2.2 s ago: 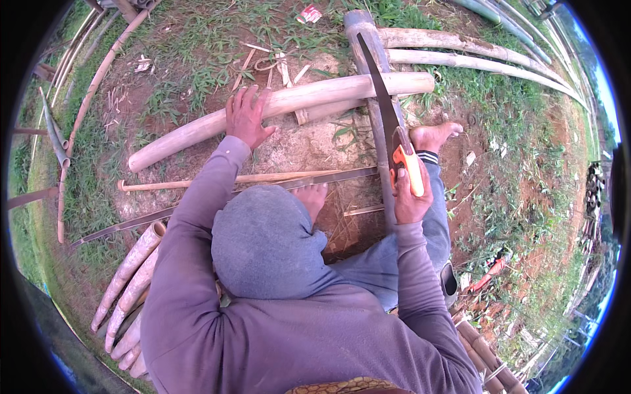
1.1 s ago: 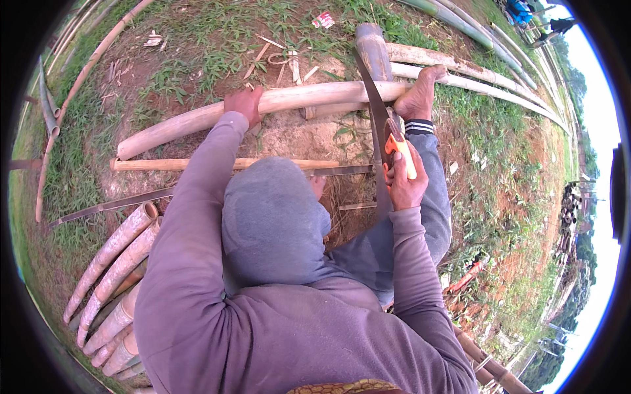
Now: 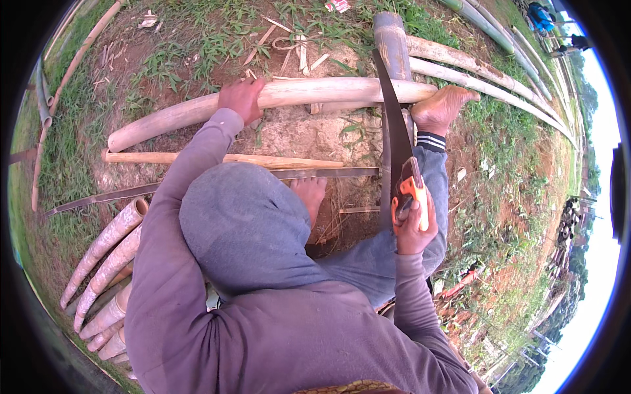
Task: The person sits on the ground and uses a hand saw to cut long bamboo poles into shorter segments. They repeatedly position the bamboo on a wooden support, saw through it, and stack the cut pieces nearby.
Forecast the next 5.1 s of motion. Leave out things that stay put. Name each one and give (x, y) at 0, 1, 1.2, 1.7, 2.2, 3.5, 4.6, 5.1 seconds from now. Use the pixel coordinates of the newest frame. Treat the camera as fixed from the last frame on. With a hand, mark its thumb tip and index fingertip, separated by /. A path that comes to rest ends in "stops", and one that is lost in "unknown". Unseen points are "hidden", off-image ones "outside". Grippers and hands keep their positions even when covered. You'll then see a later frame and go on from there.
hand saw with orange handle: (400, 148) (400, 173) (396, 102) (397, 100) (398, 119) (396, 122) (399, 144) (399, 135)
right hand: (414, 195)/(421, 179) (409, 226)/(418, 208) (408, 131)/(414, 121) (411, 134)/(416, 123) (411, 161)/(418, 147) (410, 166)/(416, 153) (412, 200)/(418, 184) (413, 188)/(420, 174)

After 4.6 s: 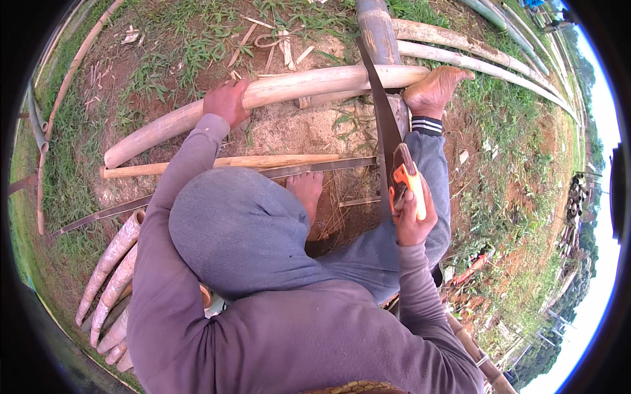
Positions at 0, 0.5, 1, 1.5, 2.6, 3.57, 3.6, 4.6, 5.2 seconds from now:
hand saw with orange handle: (391, 133) (391, 123) (380, 83) (392, 75) (380, 78) (379, 75) (379, 75) (384, 91) (382, 91)
thick pale bamboo pole: (256, 94) (256, 93) (268, 91) (273, 88) (260, 91) (261, 101) (261, 102) (265, 96) (266, 99)
left hand: (243, 110)/(245, 85) (243, 109)/(243, 83) (242, 112)/(241, 85) (263, 111)/(258, 80) (258, 113)/(257, 84) (265, 117)/(263, 91) (268, 117)/(263, 92) (266, 116)/(265, 93) (261, 116)/(262, 88)
right hand: (409, 191)/(416, 173) (410, 178)/(416, 162) (382, 126)/(398, 120) (406, 96)/(418, 93) (398, 108)/(401, 109) (391, 110)/(394, 113) (391, 108)/(395, 112) (404, 130)/(404, 134) (397, 136)/(397, 138)

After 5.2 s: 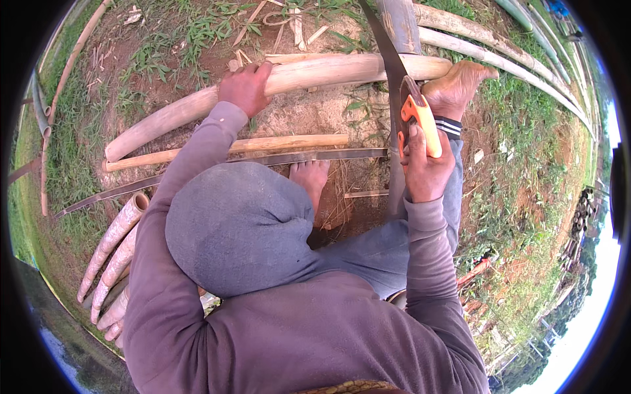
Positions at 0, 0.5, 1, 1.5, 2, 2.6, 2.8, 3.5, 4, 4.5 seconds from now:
hand saw with orange handle: (398, 77) (403, 72) (400, 93) (400, 73) (399, 74) (402, 124) (401, 119) (399, 61) (397, 57) (397, 63)
left hand: (266, 96)/(267, 67) (268, 94)/(267, 68) (265, 95)/(267, 67) (278, 93)/(277, 69) (277, 94)/(279, 70) (274, 93)/(274, 69) (276, 94)/(277, 69) (283, 88)/(283, 60) stops
right hand: (412, 129)/(412, 131) (421, 115)/(428, 106) (411, 145)/(419, 129) (416, 119)/(429, 107) (414, 128)/(422, 117) (417, 187)/(424, 170) (413, 179)/(419, 164) (415, 105)/(422, 96) (411, 95)/(420, 86) (407, 108)/(417, 97)

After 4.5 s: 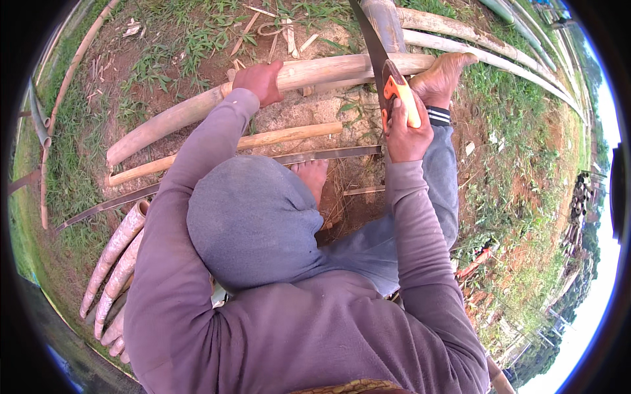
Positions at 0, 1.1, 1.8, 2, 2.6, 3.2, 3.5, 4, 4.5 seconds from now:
hand saw with orange handle: (382, 63) (380, 64) (394, 131) (381, 64) (394, 116) (387, 105) (390, 120) (378, 67) (397, 136)
left hand: (280, 96)/(276, 72) (274, 96)/(276, 69) (281, 96)/(282, 71) (284, 95)/(284, 68) (282, 94)/(280, 70) (281, 96)/(280, 67) (278, 98)/(280, 68) (286, 93)/(289, 67) (289, 94)/(289, 73)
right hand: (394, 103)/(403, 93) (398, 103)/(405, 91) (406, 180)/(416, 162) (393, 97)/(403, 86) (412, 172)/(429, 153) (406, 157)/(417, 141) (410, 176)/(419, 160) (391, 105)/(400, 94) (411, 184)/(422, 166)

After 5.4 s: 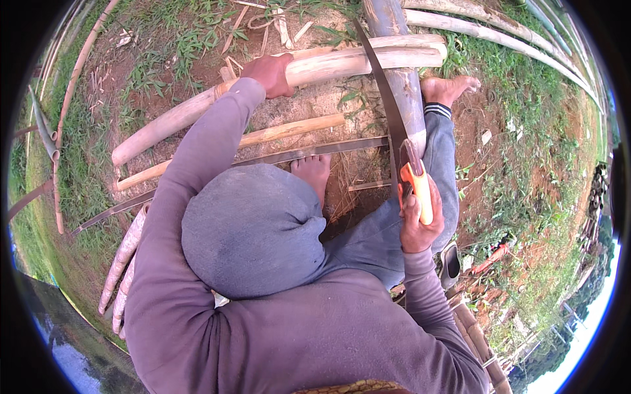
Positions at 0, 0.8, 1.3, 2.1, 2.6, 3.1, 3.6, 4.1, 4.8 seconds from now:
hand saw with orange handle: (397, 130) (391, 79) (388, 68) (385, 68) (390, 78) (411, 132) (450, 143) (405, 168) (405, 168)
thick pale bamboo pole: (271, 78) (271, 82) (272, 82) (272, 85) (273, 89) (231, 68) (237, 87) (233, 135) (189, 168)
left hand: (288, 95)/(289, 65) (298, 96)/(303, 70) (297, 93)/(301, 66) (299, 96)/(302, 62) (303, 101)/(299, 73) (240, 86)/(235, 55) (247, 103)/(244, 70) (235, 146)/(232, 105) (188, 185)/(170, 145)
right hand: (411, 190)/(427, 170) (410, 135)/(422, 118) (402, 121)/(416, 103) (394, 115)/(408, 96) (401, 125)/(417, 105) (394, 198)/(425, 174) (434, 206)/(457, 190) (399, 132)/(440, 80) (457, 149)/(492, 111)

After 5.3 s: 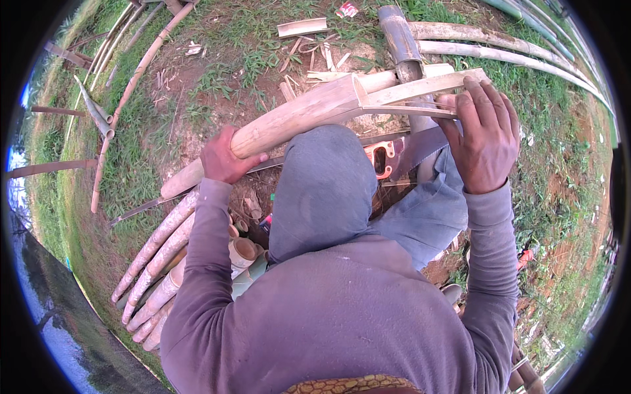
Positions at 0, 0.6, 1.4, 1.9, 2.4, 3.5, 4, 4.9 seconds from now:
thick pale bamboo pole: (258, 136) (256, 139) (257, 129) (260, 125) (278, 59) (494, 245) (415, 360) (401, 364)
narrow bamboo strip: (409, 111) (397, 125) (505, 165) stops
flat bamboo slat: (424, 87) (413, 77) (409, 76) (452, 160) (483, 188) stops
left hand: (267, 156)/(241, 134) (261, 156)/(234, 140) (256, 151)/(253, 131) (265, 144)/(256, 125) (276, 44)/(292, 61) (537, 170)/(528, 152) (392, 123)/(413, 95) (357, 74)/(354, 66)
right hand: (445, 114)/(458, 95) (430, 148)/(446, 147) (446, 85)/(458, 57) (450, 185)/(451, 198) (450, 179)/(465, 165) (484, 234)/(533, 233) (397, 361)/(419, 364) (417, 347)/(422, 357)

